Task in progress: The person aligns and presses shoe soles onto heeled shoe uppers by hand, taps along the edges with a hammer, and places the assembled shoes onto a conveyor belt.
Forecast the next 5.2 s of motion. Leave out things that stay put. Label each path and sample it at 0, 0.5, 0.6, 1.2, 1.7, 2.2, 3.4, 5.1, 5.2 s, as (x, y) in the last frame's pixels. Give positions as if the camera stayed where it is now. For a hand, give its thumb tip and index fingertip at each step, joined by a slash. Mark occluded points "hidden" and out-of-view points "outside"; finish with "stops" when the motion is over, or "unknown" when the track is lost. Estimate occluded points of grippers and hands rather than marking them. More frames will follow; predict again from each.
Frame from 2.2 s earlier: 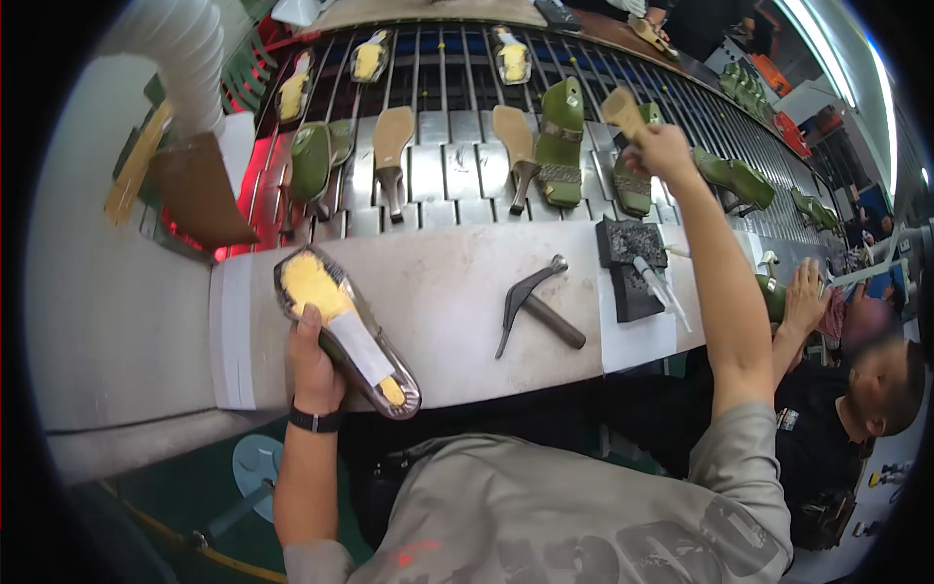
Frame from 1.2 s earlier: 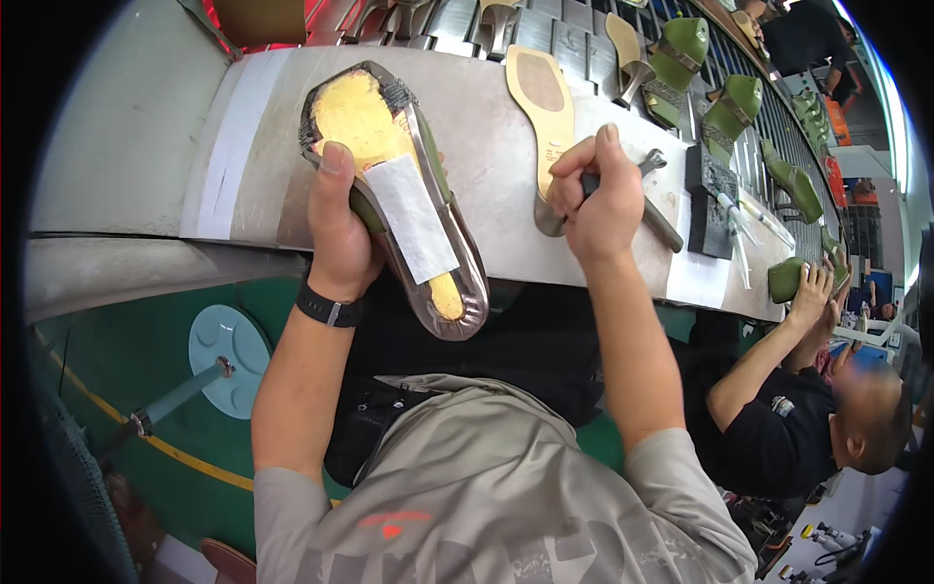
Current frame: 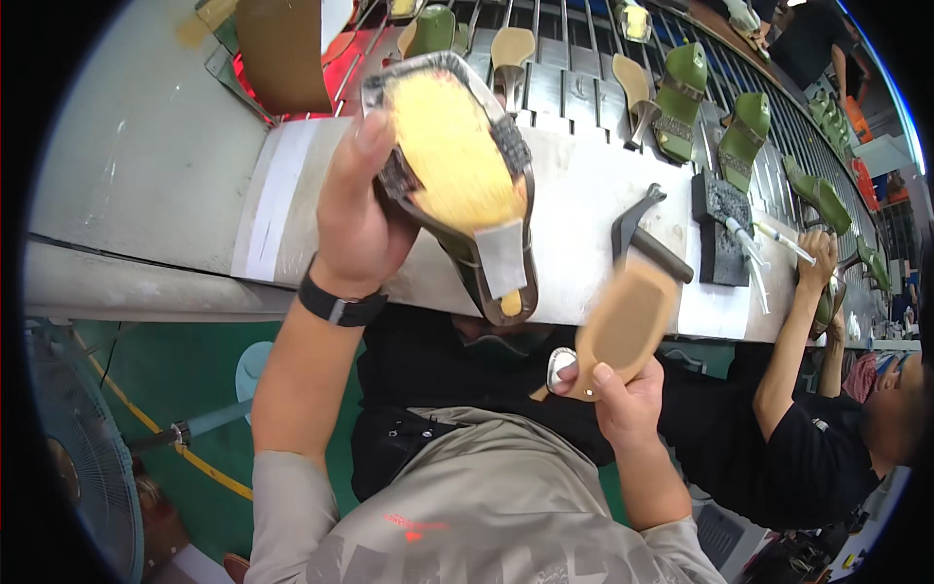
metallic shoe upper on green last: (460, 182) (500, 231) (490, 250) (483, 276) (506, 249) (540, 252) (487, 319) (410, 296) (414, 294)
tan sole with high heel: (619, 333) (570, 341) (560, 347) (548, 350) (595, 261) (625, 237) (502, 411) (372, 355) (373, 353)
left hand: (368, 108)/(442, 74) (519, 258)/(546, 175) (494, 316)/(549, 195) (542, 424)/(573, 232) (483, 70)/(596, 91) (574, 130)/(600, 68) (410, 447)/(471, 324) (301, 263)/(288, 259) (302, 263)/(289, 259)
right hand: (595, 364)/(582, 339) (565, 367)/(522, 369) (564, 372)/(521, 386) (562, 379)/(519, 390) (627, 236)/(561, 248) (657, 203)/(596, 199) (501, 429)/(518, 424) (423, 362)/(467, 369) (427, 356)/(472, 364)

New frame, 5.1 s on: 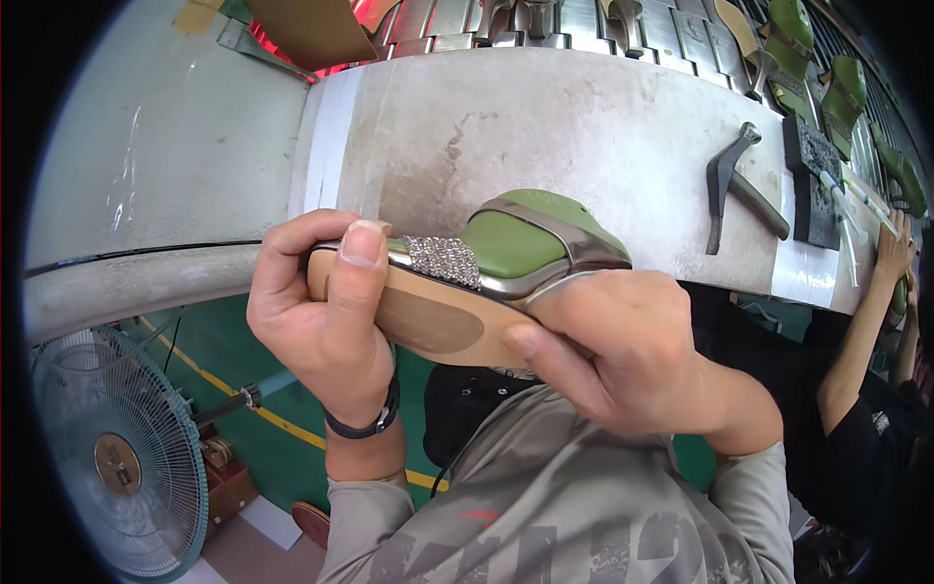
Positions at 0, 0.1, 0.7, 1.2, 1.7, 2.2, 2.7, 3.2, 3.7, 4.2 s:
metallic shoe upper on green last: (504, 251) (509, 249) (678, 184) (579, 246) (544, 248) (541, 248) (565, 204) (564, 204) (569, 201) (579, 215)
tan sole with high heel: (460, 324) (461, 321) (702, 229) (635, 264) (586, 269) (581, 270) (607, 199) (605, 196) (605, 189) (616, 202)
left hand: (366, 221)/(350, 218) (367, 222)/(350, 218) (459, 97)/(541, 90) (566, 124)/(610, 150) (462, 138)/(589, 146) (461, 136)/(585, 146) (559, 30)/(603, 66) (550, 11)/(605, 74) (536, 39)/(593, 61) (545, 47)/(601, 66)
right hand: (520, 327)/(570, 334) (524, 320)/(575, 329) (826, 159)/(802, 100) (636, 279)/(658, 163) (612, 250)/(596, 211) (599, 250)/(585, 203) (600, 127)/(619, 97) (574, 143)/(619, 182) (601, 174)/(641, 188) (603, 191)/(645, 184)

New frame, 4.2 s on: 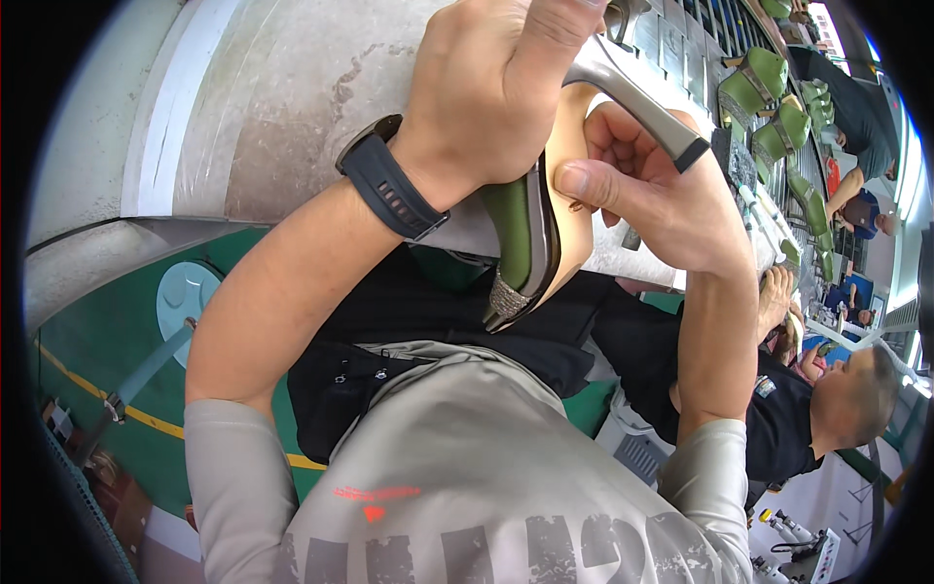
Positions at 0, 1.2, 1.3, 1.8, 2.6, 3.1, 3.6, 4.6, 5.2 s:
metallic shoe upper on green last: (514, 204) (528, 149) (529, 154) (533, 151) (548, 127) (549, 115) (565, 116) (578, 140) (579, 137)
tan sole with high heel: (569, 197) (518, 210) (515, 213) (510, 205) (521, 183) (522, 196) (536, 241) (591, 174) (595, 164)
cobbler's hammer: (692, 192) (692, 192) (692, 192) (692, 192) (692, 192) (692, 192) (708, 177) (735, 151) (726, 99)
left hand: outside/(597, 28) (469, 243)/(492, 154) (471, 245)/(488, 146) (480, 248)/(487, 147) (493, 214)/(530, 117) (524, 256)/(535, 114) (545, 161)/(556, 64) (576, 176)/(615, 53) (570, 188)/(614, 56)
right hand: (546, 176)/(590, 173) (539, 206)/(562, 118) (515, 191)/(562, 114) (510, 196)/(557, 126) (543, 165)/(578, 96) (559, 157)/(582, 74) (608, 121)/(648, 70) (716, 130)/(691, 109) (699, 64)/(680, 59)

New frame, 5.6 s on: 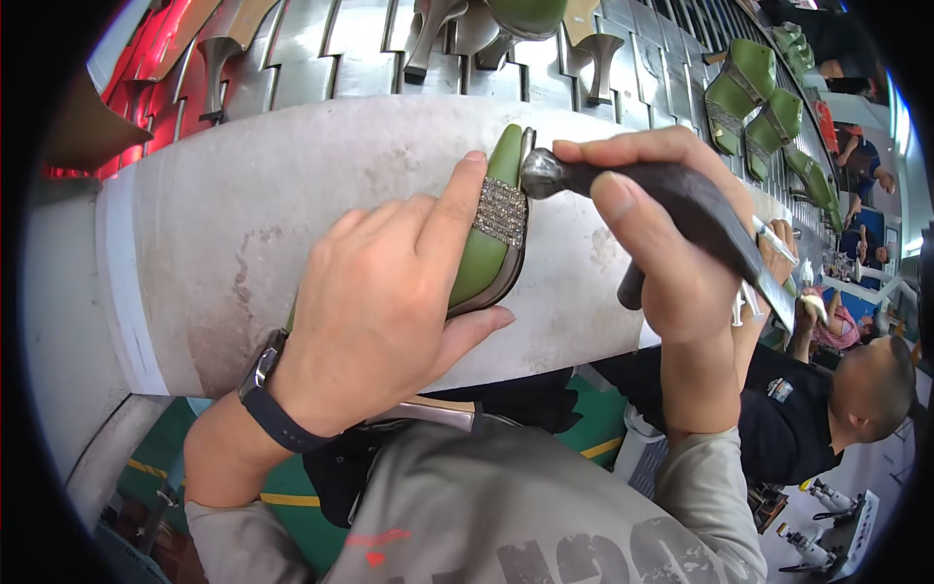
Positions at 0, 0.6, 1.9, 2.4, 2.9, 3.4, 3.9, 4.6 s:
metallic shoe upper on green last: (467, 277) (468, 277) (442, 266) (441, 284) (496, 302) (430, 294) (432, 322) (458, 282)
tan sole with high heel: (489, 304) (486, 298) (454, 326) (438, 322) (503, 343) (466, 338) stops
cobbler's hammer: (664, 201) (653, 289) (493, 446) (488, 437) (593, 372) (580, 366) (571, 380) (505, 424)
left hand: (476, 313)/(485, 149) (472, 299)/(478, 146) (453, 279)/(445, 209) (437, 241)/(434, 203) (463, 363)/(472, 237) (451, 325)/(439, 205) (474, 261)/(463, 225) (470, 268)/(455, 222)
right hand: (603, 184)/(592, 151) (585, 285)/(584, 236) (434, 421)/(435, 378) (448, 386)/(459, 362) (573, 362)/(575, 321) (543, 351)/(555, 310) (527, 373)/(541, 338) (476, 421)/(488, 398)

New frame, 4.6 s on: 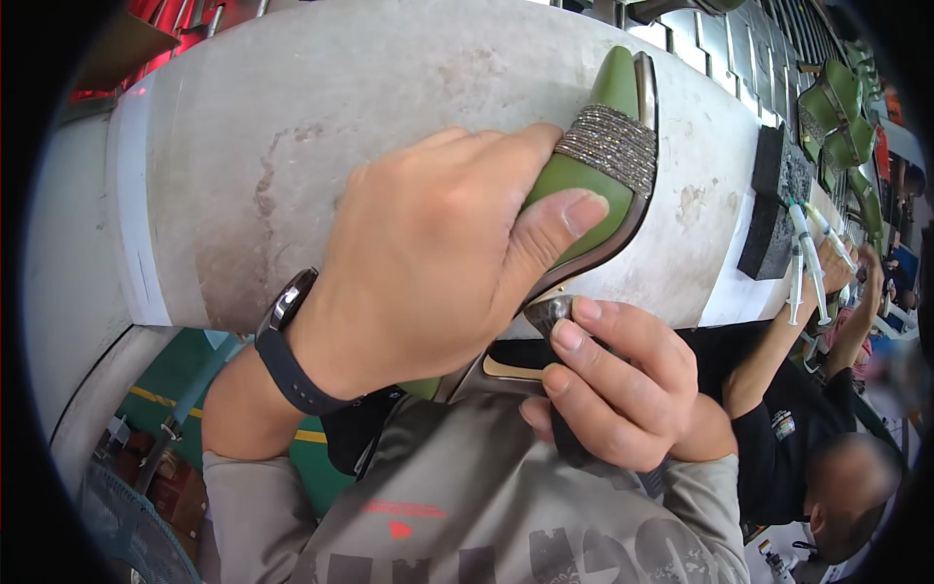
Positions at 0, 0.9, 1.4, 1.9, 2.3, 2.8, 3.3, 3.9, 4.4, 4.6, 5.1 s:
metallic shoe upper on green last: (547, 212) (533, 259) (567, 208) (716, 488) (581, 480) (496, 505) (420, 269) (405, 247) (417, 261) (432, 299) (420, 281)
tan sole with high heel: (547, 292) (553, 287) (594, 231) (765, 459) (745, 450) (620, 465) (495, 245) (480, 220) (496, 242) (503, 287) (480, 260)
cobbler's hammer: (572, 394) (707, 286) (788, 177) (746, 232) outside (719, 580) (653, 420) (642, 429) (584, 493) (610, 458) (642, 429)
left hand: (570, 196)/(549, 140) (596, 174)/(551, 163) (589, 230)/(570, 76) unknown
right hand: (538, 386)/(561, 361) (694, 252)/(686, 220) (738, 121)/(712, 98) (746, 184)/(716, 150) outside/(787, 576) outside/(698, 553) (616, 417)/(623, 373) (593, 440)/(601, 380) (536, 470)/(545, 456) (558, 455)/(567, 425) (599, 431)/(613, 386)

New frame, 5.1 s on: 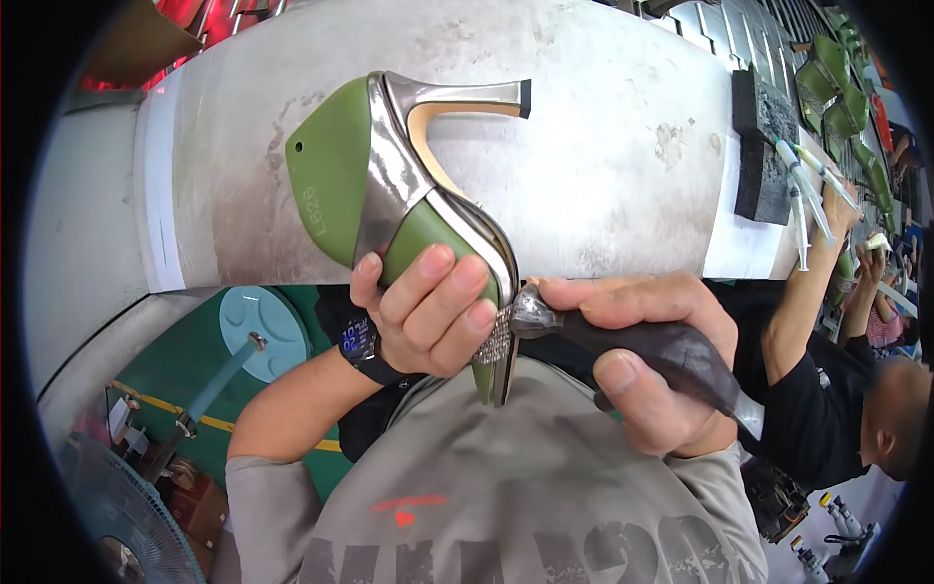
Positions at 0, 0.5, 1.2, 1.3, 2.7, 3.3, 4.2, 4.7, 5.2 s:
metallic shoe upper on green last: (409, 219) (409, 226) (427, 234) (424, 232) (424, 230) (458, 241) (419, 272) (382, 312) outside
tan sole with high heel: (464, 197) (471, 211) (485, 197) (479, 199) (486, 216) (515, 236) (472, 250) (436, 293) (625, 29)
cobbler's hammer: (642, 347) (658, 247) (633, 132) (629, 140) (579, 106) (641, 188) (666, 149) stops
left hand: (484, 304)/(486, 295) (515, 328)/(490, 319) (514, 334)/(513, 327) (511, 331)/(510, 324) (455, 247)/(382, 109) (469, 244)/(504, 187) (332, 125)/(352, 69) (274, 235)/(267, 129) outside
right hand: (594, 353)/(601, 299) (612, 222)/(588, 212) (487, 146)/(499, 142) (484, 151)/(498, 144) outside/(501, 29) (698, 113)/(625, 127) (535, 336)/(540, 272) (513, 357)/(459, 277) (618, 184)/(655, 147)

